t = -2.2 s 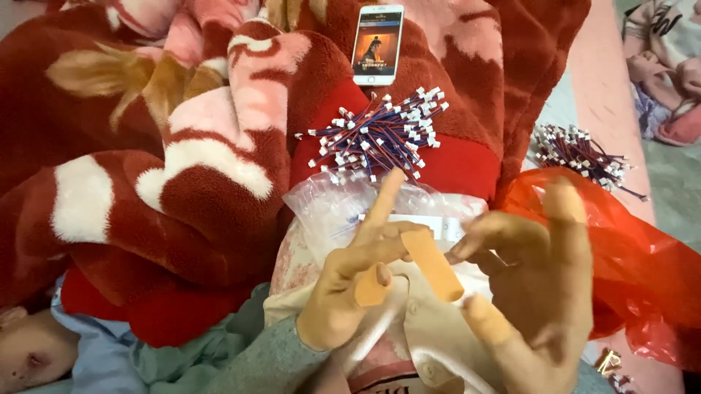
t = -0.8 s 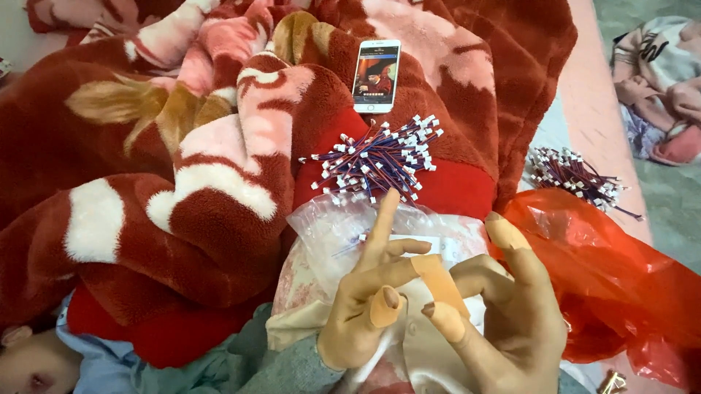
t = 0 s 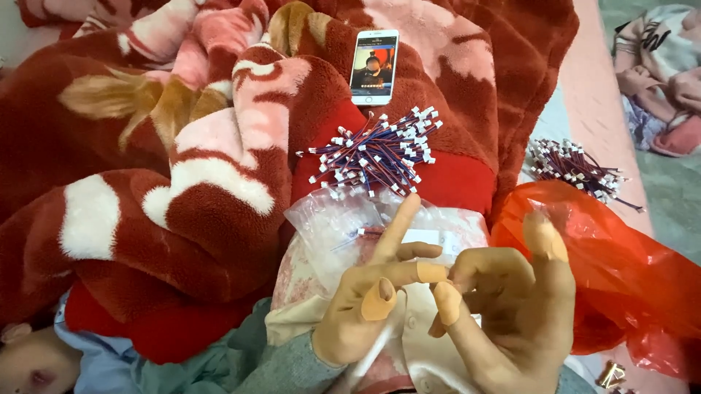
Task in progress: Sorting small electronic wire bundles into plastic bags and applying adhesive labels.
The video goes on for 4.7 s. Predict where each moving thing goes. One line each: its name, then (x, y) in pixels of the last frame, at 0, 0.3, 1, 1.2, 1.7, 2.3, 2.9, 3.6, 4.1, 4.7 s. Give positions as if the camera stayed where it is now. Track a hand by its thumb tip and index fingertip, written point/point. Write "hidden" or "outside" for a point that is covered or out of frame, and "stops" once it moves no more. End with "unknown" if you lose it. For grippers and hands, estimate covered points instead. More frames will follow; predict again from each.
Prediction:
tan adhesive bandage: (433, 273) (430, 274) (429, 283) (437, 298) (439, 312) (436, 300) (428, 296) (416, 282) (414, 278) (413, 275)
small white backing strip: hidden hidden hidden hidden hidden (424, 288) (389, 275) (385, 268) hidden hidden
left hand: (393, 281)/(440, 272) (389, 282)/(440, 272) (407, 299)/(437, 288) (422, 320)/(442, 305) (426, 328)/(441, 312) (441, 359)/(442, 296) (364, 284)/(447, 244) (351, 272)/(428, 270) (367, 291)/(418, 289) (376, 291)/(420, 281)
right hand: (440, 298)/(535, 216) (435, 304)/(516, 208) (452, 287)/(476, 226) (463, 287)/(445, 246) (438, 301)/(502, 191) (427, 321)/(478, 175) (420, 317)/(507, 192) (436, 303)/(496, 191) (431, 304)/(469, 215) (420, 294)/(415, 259)

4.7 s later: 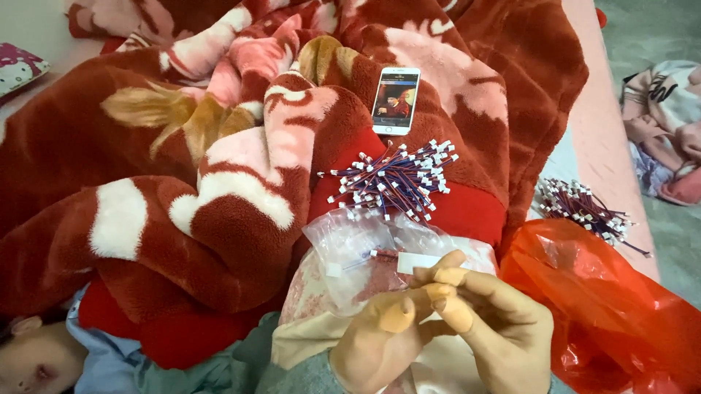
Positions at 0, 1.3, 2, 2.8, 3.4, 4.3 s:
left hand: (406, 304)/(448, 297) (396, 285)/(401, 282) (405, 283)/(416, 287) (337, 237)/(347, 240) (333, 272)/(338, 269) (329, 286)/(337, 284)
right hand: (444, 311)/(440, 277) (433, 305)/(432, 299) (435, 301)/(429, 289) (498, 263)/(500, 253) (454, 271)/(445, 256) (482, 360)/(471, 343)

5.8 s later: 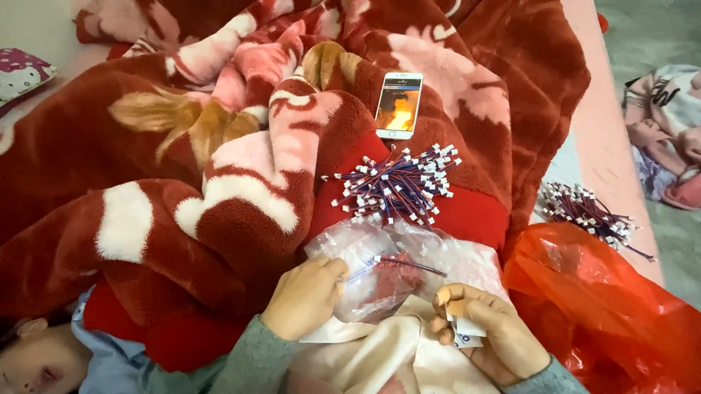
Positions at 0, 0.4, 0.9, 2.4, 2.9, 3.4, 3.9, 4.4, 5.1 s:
white paper bandage wrapper: (466, 328) (458, 329) (440, 323) (432, 310) (437, 299) (439, 299) (440, 299) (441, 300) (457, 309)
left hand: (333, 288)/(339, 278) (344, 287)/(350, 282) (427, 307)/(433, 294) (445, 312)/(439, 302) (443, 308)/(430, 295) (460, 316)/(454, 317) (451, 317)/(454, 310) (446, 308)/(444, 298) (447, 315)/(449, 311)
right hand: (455, 306)/(440, 302) (450, 306)/(427, 297) (441, 292)/(420, 282) (439, 294)/(419, 274) (445, 287)/(419, 263) (446, 285)/(420, 271) (455, 276)/(430, 263) (454, 273)/(431, 250) (455, 277)/(429, 255)

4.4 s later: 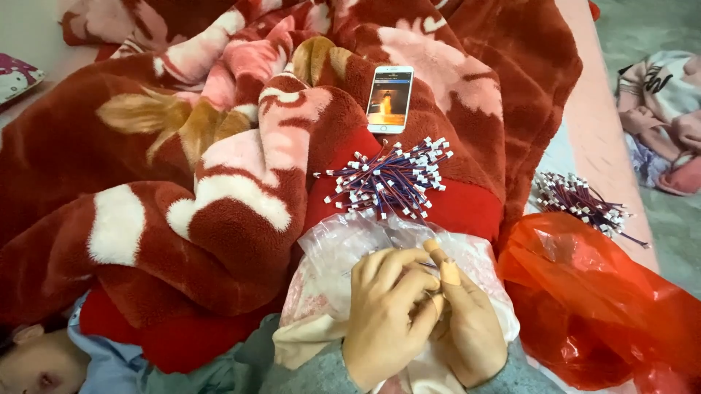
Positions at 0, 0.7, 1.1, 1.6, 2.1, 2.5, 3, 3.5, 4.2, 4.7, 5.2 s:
white paper bandage wrapper: (434, 294) (449, 304) (448, 302) (448, 300) (447, 298) (443, 288) (419, 269) (422, 279) (415, 300) (422, 302) (422, 301)
left hand: (439, 302)/(438, 293) (441, 309)/(443, 306) (447, 305)/(452, 300) (420, 338)/(420, 341) (440, 295)/(442, 293) (449, 301)/(446, 282) (412, 283)/(421, 268) (407, 284)/(417, 274) (406, 298)/(417, 289) (409, 300)/(421, 293) (413, 302)/(423, 292)
right hand: (448, 269)/(426, 247) (449, 273)/(424, 251) (451, 271)/(427, 269) (464, 271)/(454, 278) (446, 268)/(417, 258) (457, 260)/(424, 244) (435, 278)/(415, 253) (432, 285)/(414, 270) (428, 299)/(405, 267) (427, 309)/(402, 260) (428, 308)/(409, 252)

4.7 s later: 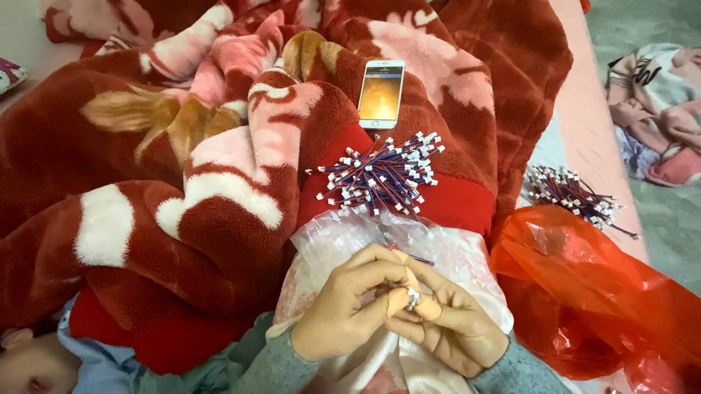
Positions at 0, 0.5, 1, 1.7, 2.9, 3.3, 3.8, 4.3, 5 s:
white paper bandage wrapper: (413, 298) (413, 297) (422, 280) (414, 285) hidden hidden hidden hidden hidden
red and blue wire with white connector: (416, 258) (416, 258) (416, 258) (416, 258) hidden hidden hidden hidden (397, 265)
left hand: (400, 297)/(412, 290) (404, 298)/(413, 288) (407, 291)/(424, 266) (408, 295)/(417, 270) unknown
right hand: (418, 305)/(393, 256) (419, 304)/(400, 248) (428, 288)/(423, 236) (423, 289)/(410, 262) (418, 263)/(411, 212) (537, 251)/(534, 219) outside unknown

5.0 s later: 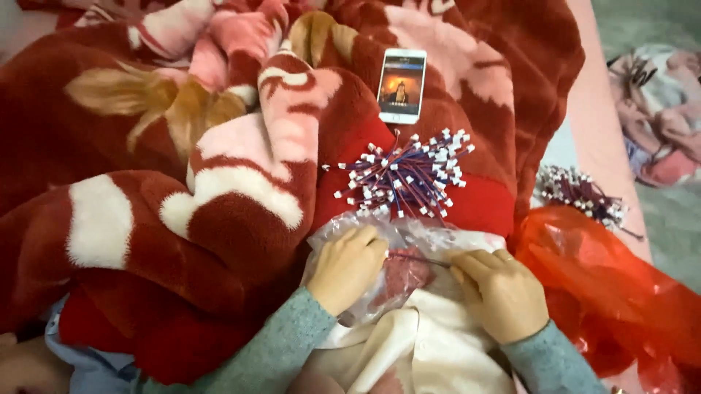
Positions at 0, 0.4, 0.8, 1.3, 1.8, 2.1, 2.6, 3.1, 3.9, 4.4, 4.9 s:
red and blue wire with white connector: (417, 258) (419, 256) (422, 258) (408, 320) (389, 326) (392, 313) (395, 270) (412, 271) (414, 281) (389, 283) (406, 290)
small white connector housing: hidden hidden hidden hidden hidden hidden hidden hidden hidden (420, 269) (426, 287)
left hand: (385, 253)/(380, 256) (381, 253)/(370, 258) (377, 259)/(374, 261) (386, 249)/(386, 249) (418, 257)/(412, 254) (407, 244)/(405, 246) (390, 248)/(400, 248) (402, 258)/(408, 257) (408, 267)/(413, 269) (411, 281)/(412, 278) (416, 282)/(421, 284)
right hand: (457, 277)/(453, 265) (454, 281)/(451, 261) (460, 272)/(464, 261) (456, 318)/(444, 307) (445, 319)/(434, 315) (440, 292)/(426, 286) (411, 253)/(403, 257) (418, 259)/(410, 261) (422, 266)/(414, 265) (428, 265)/(421, 258) (441, 286)/(426, 287)

